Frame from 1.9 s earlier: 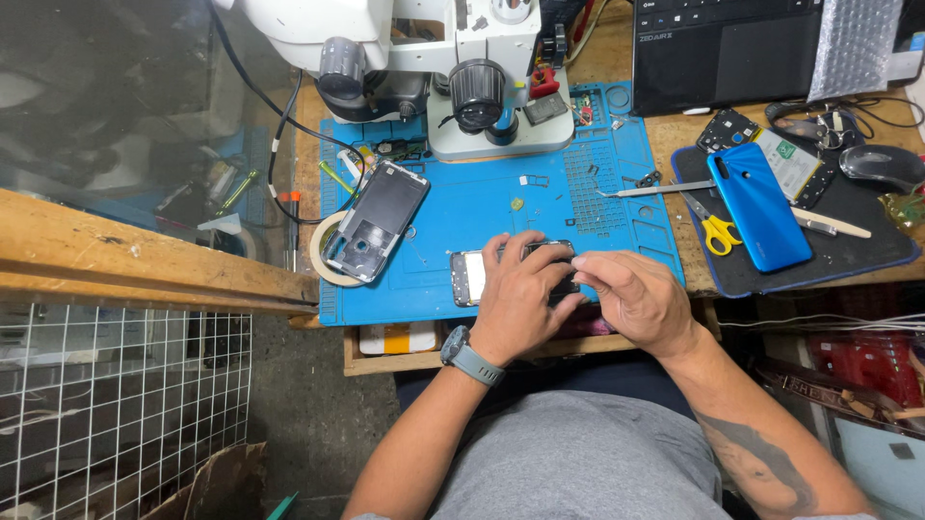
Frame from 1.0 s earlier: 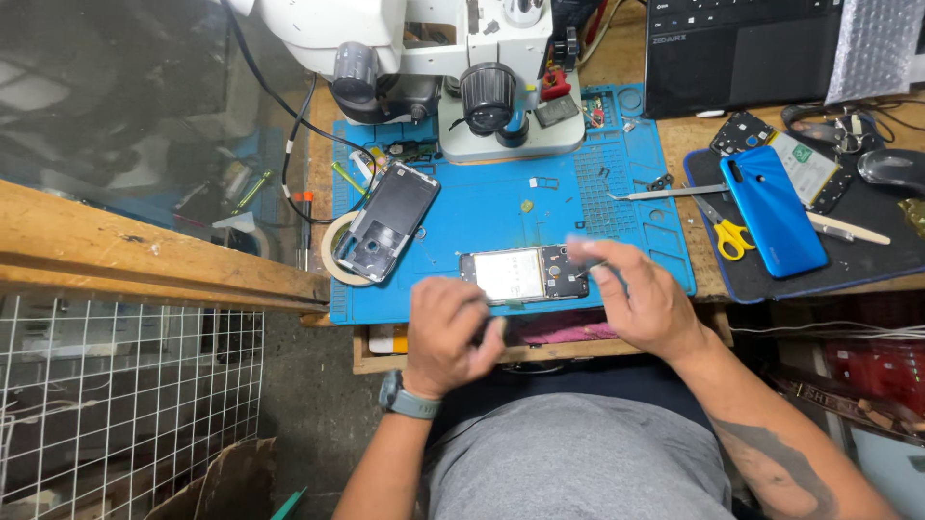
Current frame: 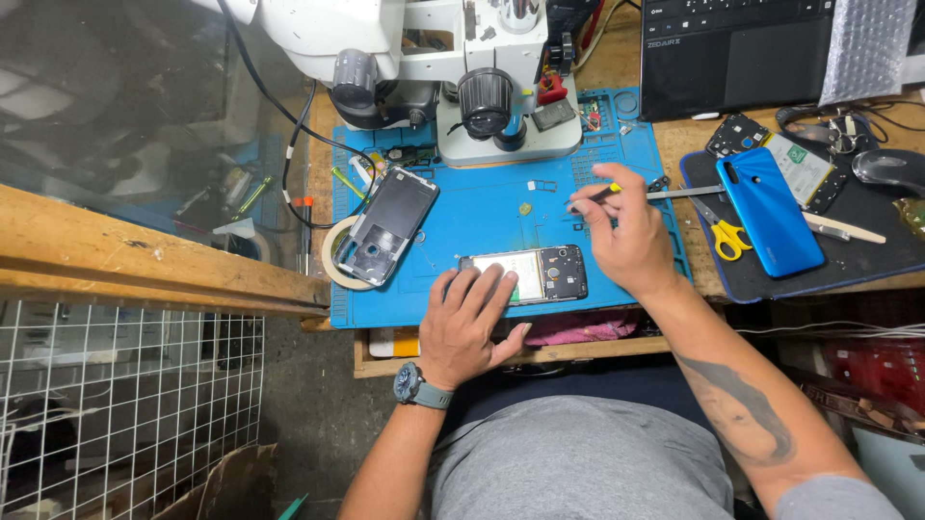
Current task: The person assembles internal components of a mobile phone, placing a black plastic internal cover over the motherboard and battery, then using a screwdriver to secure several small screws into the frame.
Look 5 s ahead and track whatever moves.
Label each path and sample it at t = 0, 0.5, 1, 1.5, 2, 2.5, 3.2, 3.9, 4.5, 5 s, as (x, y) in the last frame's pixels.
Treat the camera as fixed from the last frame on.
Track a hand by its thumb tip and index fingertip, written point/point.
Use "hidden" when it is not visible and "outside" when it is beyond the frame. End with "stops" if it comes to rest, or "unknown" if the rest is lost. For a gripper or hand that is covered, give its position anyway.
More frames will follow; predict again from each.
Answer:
small black screwdriver with yellow cap: (596, 196) (594, 212) (603, 259) (606, 270) (600, 283) (618, 276) hidden hidden (582, 193) (586, 214)
left hand: (524, 325)/(509, 275) (523, 285)/(510, 261) (559, 277)/(554, 272) (567, 286)/(558, 283) (571, 288)/(558, 287) (580, 321)/(554, 262) (540, 317)/(519, 250) (533, 308)/(517, 248) (535, 304)/(513, 246) (539, 243)/(531, 223)
right hand: (582, 202)/(602, 169) (580, 221)/(599, 186) (591, 270)/(611, 238) (597, 280)/(620, 249) (588, 289)/(603, 267) (607, 280)/(614, 255) (597, 272)/(604, 241) (594, 273)/(598, 233) (570, 198)/(580, 167) (576, 217)/(588, 190)

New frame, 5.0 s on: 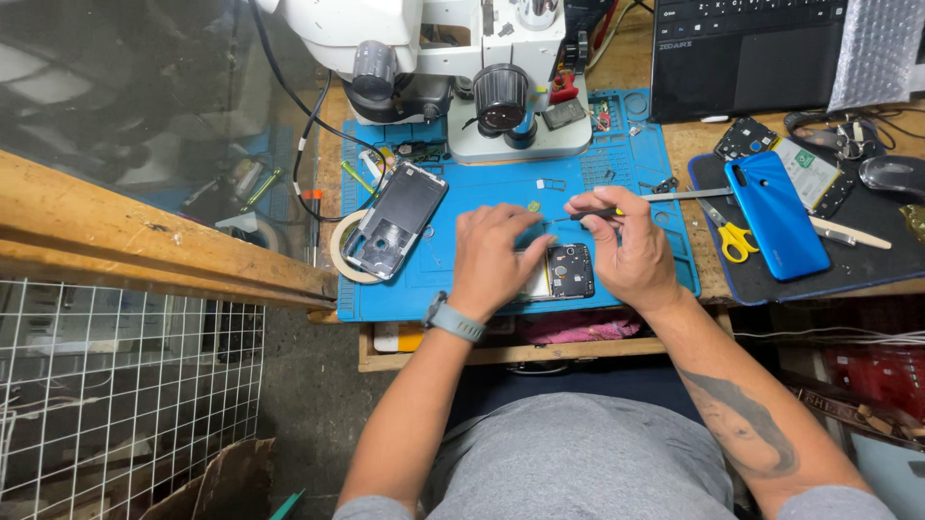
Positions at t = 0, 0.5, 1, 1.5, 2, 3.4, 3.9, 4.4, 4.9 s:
small black screwdriver with yellow cap: (596, 214) (612, 214) (635, 217) (620, 243) (612, 247) hidden hidden hidden (599, 219)
left hand: (547, 241)/(539, 221) (563, 232)/(566, 223) (565, 236)/(559, 235) (560, 269)/(555, 263) (565, 274)/(553, 266) (555, 317)/(538, 265) (547, 311)/(529, 266) (547, 310)/(530, 266) (557, 334)/(558, 295)
right hand: (585, 216)/(599, 189) (603, 215)/(622, 189) (620, 221)/(645, 193) (611, 248)/(638, 215) (602, 256)/(627, 221) (560, 288)/(566, 261) (550, 290)/(548, 270) (569, 285)/(568, 252) (586, 221)/(602, 192)

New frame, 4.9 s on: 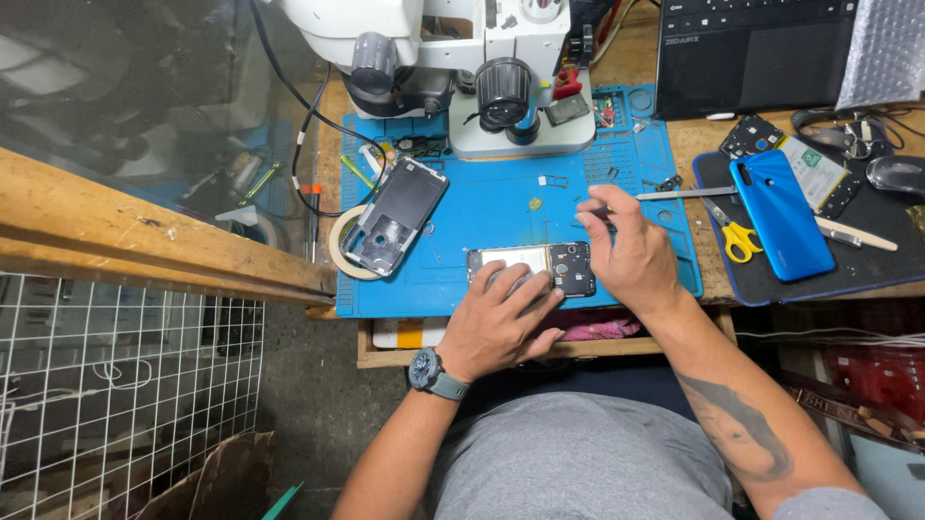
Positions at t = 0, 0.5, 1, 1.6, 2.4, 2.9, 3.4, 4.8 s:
small black screwdriver with yellow cap: (598, 215) (598, 238) (593, 258) (584, 278) (573, 280) hidden hidden (633, 218)
left hand: (555, 332)/(557, 292) (550, 275)/(541, 248) (553, 269)/(545, 263) (559, 318)/(539, 252) (526, 301)/(514, 250) (521, 303)/(513, 240) (516, 305)/(514, 246) (492, 245)/(558, 242)
right hand: (585, 217)/(601, 188) (590, 243)/(611, 220) (579, 267)/(605, 245) (575, 286)/(582, 262) (576, 294)/(568, 264) (563, 293)/(560, 270) (619, 234)/(625, 187) (594, 284)/(588, 253)

